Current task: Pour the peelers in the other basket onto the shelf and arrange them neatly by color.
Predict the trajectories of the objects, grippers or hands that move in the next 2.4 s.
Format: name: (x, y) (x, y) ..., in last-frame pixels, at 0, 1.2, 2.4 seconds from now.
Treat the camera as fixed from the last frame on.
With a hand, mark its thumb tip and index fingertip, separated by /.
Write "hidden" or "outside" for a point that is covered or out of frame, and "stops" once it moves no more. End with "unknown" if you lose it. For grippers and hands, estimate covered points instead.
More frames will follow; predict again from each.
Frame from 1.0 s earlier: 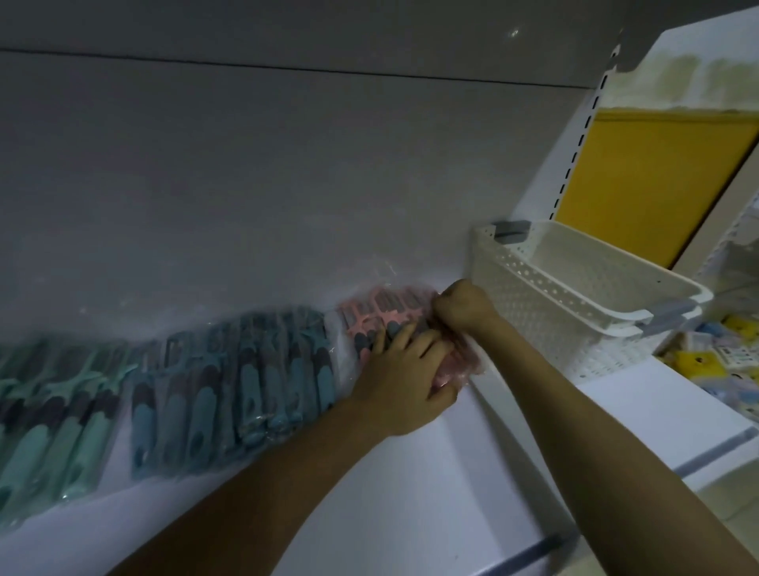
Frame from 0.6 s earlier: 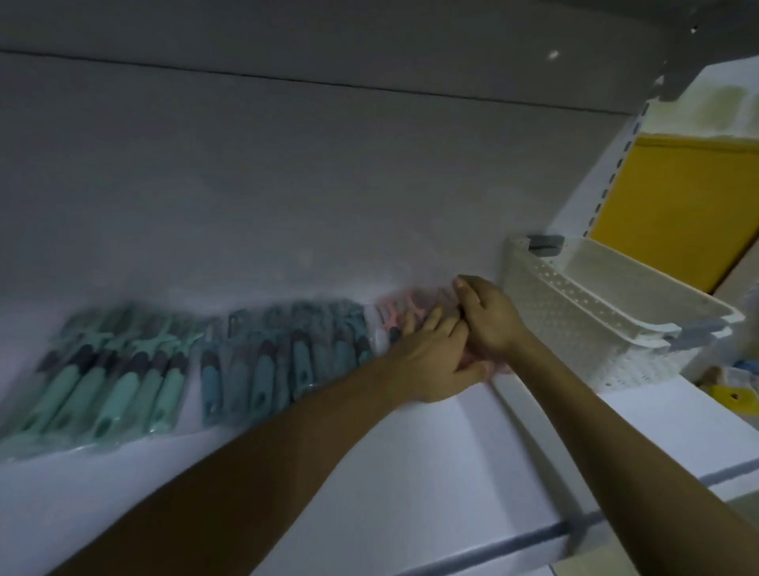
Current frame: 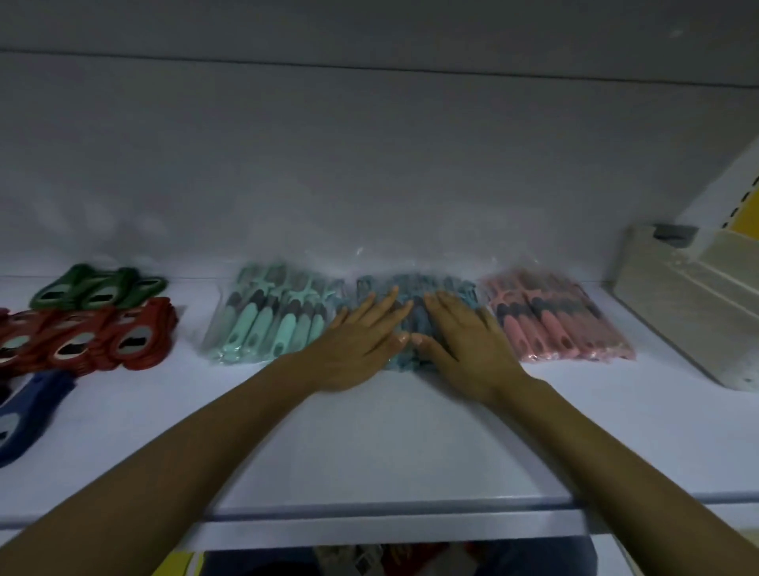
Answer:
left hand: (407, 342)/(410, 298) (289, 351)/(289, 310) (372, 350)/(369, 301)
right hand: (416, 332)/(424, 295) (317, 336)/(329, 304) (376, 322)/(380, 299)

